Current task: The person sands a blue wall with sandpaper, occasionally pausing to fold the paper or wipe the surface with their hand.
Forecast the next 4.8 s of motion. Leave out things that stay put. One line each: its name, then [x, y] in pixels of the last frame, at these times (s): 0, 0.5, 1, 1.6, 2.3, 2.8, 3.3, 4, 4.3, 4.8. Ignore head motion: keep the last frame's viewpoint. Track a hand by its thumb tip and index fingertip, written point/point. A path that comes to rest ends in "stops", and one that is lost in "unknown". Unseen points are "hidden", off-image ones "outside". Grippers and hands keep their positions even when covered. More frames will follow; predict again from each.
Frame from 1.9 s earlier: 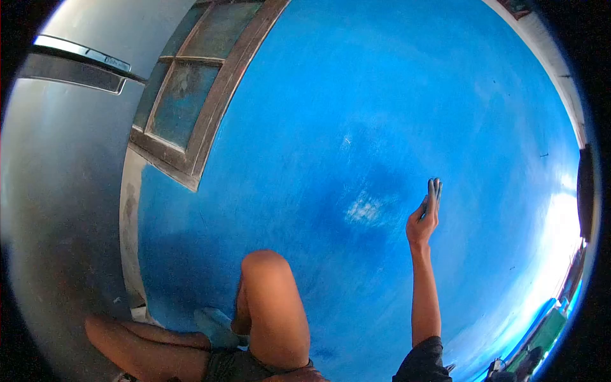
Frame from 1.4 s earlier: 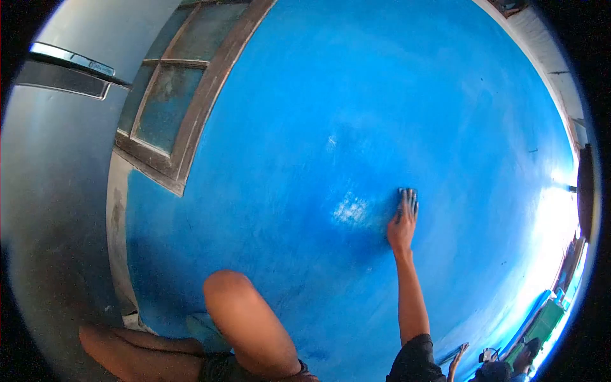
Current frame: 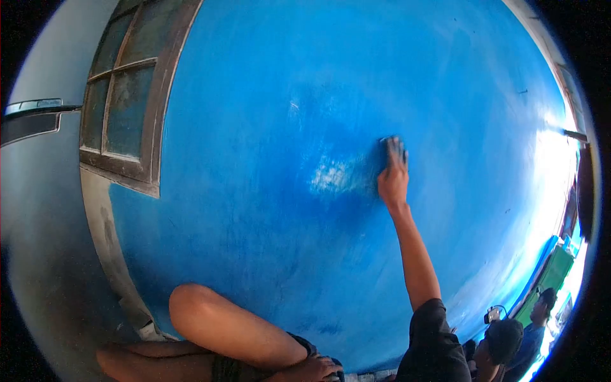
small folded piece of sandpaper: [392, 151] [366, 175] [353, 187] [354, 148] [321, 191] [325, 192] [311, 214] [318, 173] [310, 159] [303, 157]
right hand: [385, 175]/[379, 144] [367, 195]/[359, 168] [358, 208]/[342, 186] [356, 174]/[344, 149] [328, 202]/[309, 191] [333, 209]/[314, 196] [321, 214]/[304, 203] [334, 180]/[322, 159] [320, 176]/[302, 157] [314, 176]/[288, 166]

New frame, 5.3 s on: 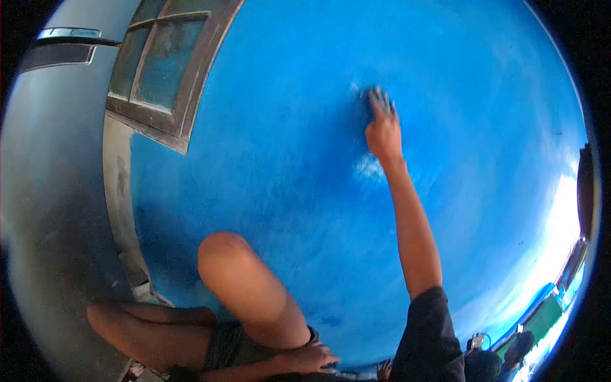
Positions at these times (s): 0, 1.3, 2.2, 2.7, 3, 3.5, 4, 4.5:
small folded piece of sandpaper: [379, 102] [358, 148] [356, 140] [366, 182] [377, 188] [395, 198] [415, 192] [433, 142]
right hand: [375, 121]/[372, 90] [361, 170]/[352, 140] [356, 163]/[349, 134] [370, 204]/[358, 177] unknown

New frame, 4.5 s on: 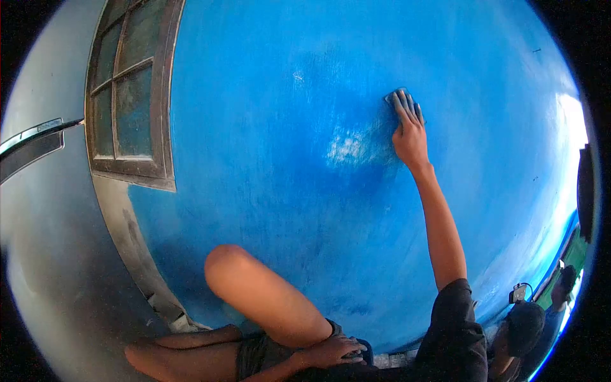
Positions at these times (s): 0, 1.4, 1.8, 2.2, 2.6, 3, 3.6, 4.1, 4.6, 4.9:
small folded piece of sandpaper: [400, 103] [349, 98] [317, 140] [320, 131] [321, 123] [306, 133] [333, 151] [373, 95] [390, 130] [406, 184]
right hand: [404, 127]/[396, 93] [351, 124]/[336, 93] [334, 152]/[308, 140] [332, 153]/[305, 141] [331, 141]/[311, 118] [316, 155]/[298, 132] [338, 172]/[319, 150] [379, 117]/[363, 88] [396, 149]/[381, 125] [401, 201]/[404, 173]

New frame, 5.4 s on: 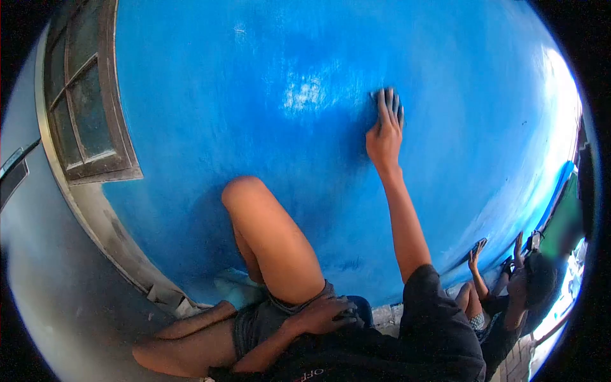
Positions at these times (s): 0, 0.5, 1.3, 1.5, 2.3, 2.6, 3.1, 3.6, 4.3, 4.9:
small folded piece of sandpaper: [386, 104] [350, 206] [346, 237] [361, 247] [355, 258] stops
right hand: [381, 126]/[382, 91] [346, 226]/[348, 199] [346, 250]/[344, 228] [355, 256]/[360, 239] [353, 269]/[356, 249] stops

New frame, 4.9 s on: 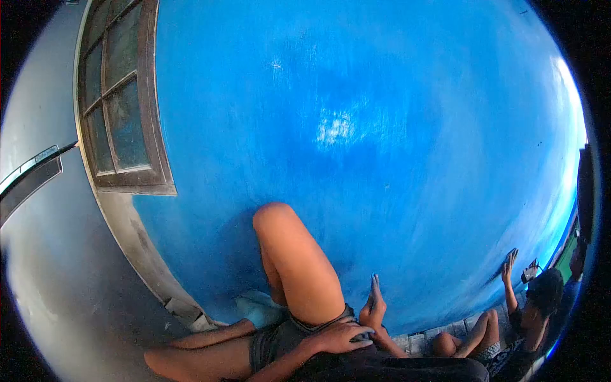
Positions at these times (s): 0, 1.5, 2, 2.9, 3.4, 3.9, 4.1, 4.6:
small folded piece of sandpaper: [374, 286] [401, 143] [392, 115] [355, 132] [336, 140] [327, 82] [309, 159] [298, 107]
right hand: [372, 297]/[375, 278] [402, 156]/[400, 129] [388, 138]/[385, 104] unknown

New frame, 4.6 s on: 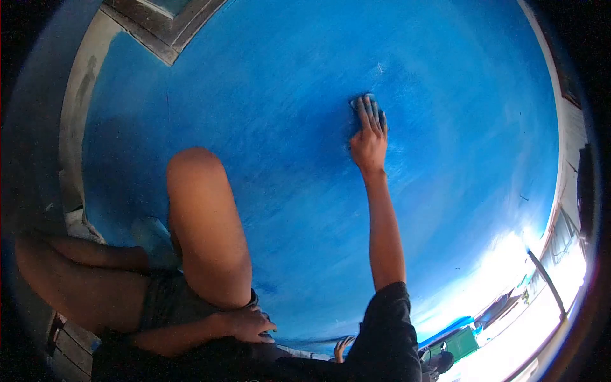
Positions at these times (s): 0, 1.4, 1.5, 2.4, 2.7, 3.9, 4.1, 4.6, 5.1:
small folded piece of sandpaper: [366, 109] [365, 109] [335, 130] [410, 172] [384, 189] [396, 213] [429, 194] [368, 233] [386, 227]
right hand: [359, 135]/[358, 101] [363, 129]/[365, 104] [352, 138]/[343, 114] [383, 190]/[383, 168] [376, 207]/[383, 182] [377, 220]/[401, 205] [412, 198]/[434, 185] [353, 240]/[376, 224] [373, 231]/[395, 216]

